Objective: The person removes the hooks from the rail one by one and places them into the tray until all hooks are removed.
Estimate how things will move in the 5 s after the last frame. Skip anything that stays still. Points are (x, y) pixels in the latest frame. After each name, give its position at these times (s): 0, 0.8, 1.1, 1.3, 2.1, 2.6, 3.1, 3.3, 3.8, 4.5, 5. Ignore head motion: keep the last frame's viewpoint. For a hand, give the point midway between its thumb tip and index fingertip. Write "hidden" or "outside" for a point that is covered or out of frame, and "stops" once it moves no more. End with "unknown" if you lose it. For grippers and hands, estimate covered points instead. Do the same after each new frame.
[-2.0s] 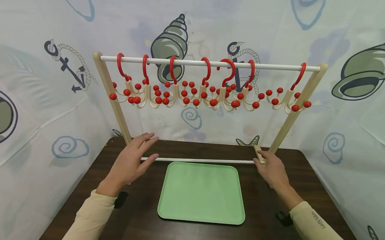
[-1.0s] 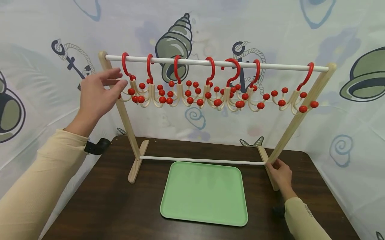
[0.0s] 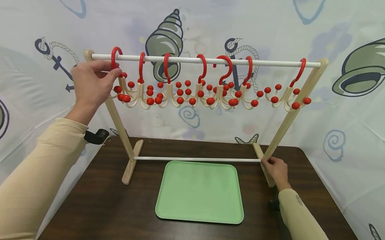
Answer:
red and cream multi-prong hook: (123, 82) (121, 85) (122, 83) (122, 84) (118, 93) (122, 104) (131, 111) (135, 108) (146, 127) (194, 158) (220, 170)
left hand: (114, 65) (117, 71) (117, 68) (118, 71) (112, 81) (114, 91) (122, 102) (126, 103) (138, 118) (188, 150) (216, 162)

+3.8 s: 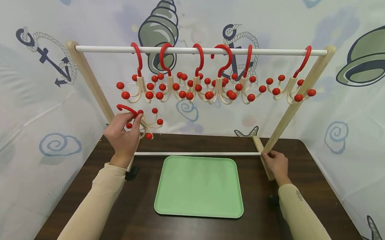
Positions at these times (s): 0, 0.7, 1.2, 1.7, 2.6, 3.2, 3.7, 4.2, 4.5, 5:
red and cream multi-prong hook: (143, 122) (194, 152) (221, 162) (229, 166) stops
left hand: (135, 114) (189, 144) (218, 155) (226, 159) (225, 164) (192, 151) (139, 99) (131, 73) (137, 78) (136, 76)

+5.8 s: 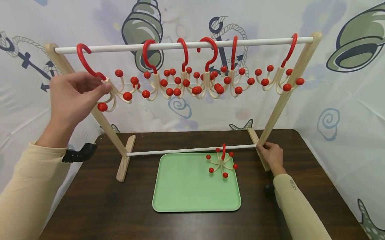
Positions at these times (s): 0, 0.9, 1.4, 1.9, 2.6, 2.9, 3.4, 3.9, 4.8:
red and cream multi-prong hook: (109, 84) (151, 156) (198, 184) (218, 194) (226, 191) stops
left hand: (102, 82) (146, 154) (192, 185) (213, 193) (221, 188) (221, 188) (220, 186) (196, 159) (151, 73)

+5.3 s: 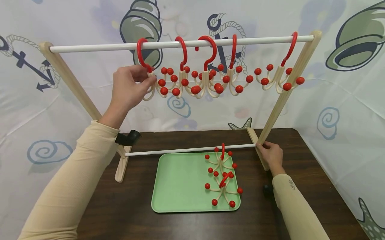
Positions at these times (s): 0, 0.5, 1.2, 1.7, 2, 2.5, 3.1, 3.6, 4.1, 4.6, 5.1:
red and cream multi-prong hook: (152, 76) (143, 69) (135, 97) (167, 139) (183, 157) (197, 161) (207, 162) stops
left hand: (150, 73) (141, 66) (131, 93) (164, 137) (180, 154) (193, 158) (202, 159) (203, 159) (190, 156) (163, 111) (175, 69)

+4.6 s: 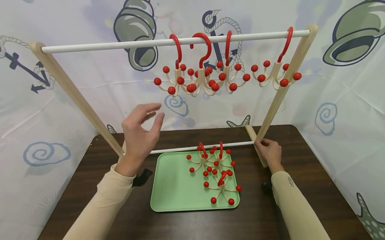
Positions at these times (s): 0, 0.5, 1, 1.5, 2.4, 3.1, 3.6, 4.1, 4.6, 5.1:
red and cream multi-prong hook: (177, 73) (177, 73) (178, 72) (174, 68) (153, 108) (180, 171) (192, 186) stops
left hand: (158, 110) (170, 67) (175, 70) (171, 63) (149, 105) (174, 168) (185, 180) stops

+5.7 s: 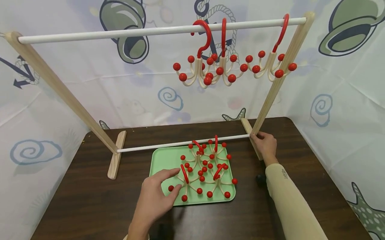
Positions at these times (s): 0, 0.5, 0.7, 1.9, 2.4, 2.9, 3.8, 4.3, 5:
red and cream multi-prong hook: (199, 63) (199, 63) (199, 63) (197, 59) (181, 51) (161, 75) (164, 147) (167, 154) (168, 157)
left hand: (176, 177) (162, 106) (172, 74) (193, 58) (177, 50) (157, 72) (158, 147) (162, 153) (164, 154)

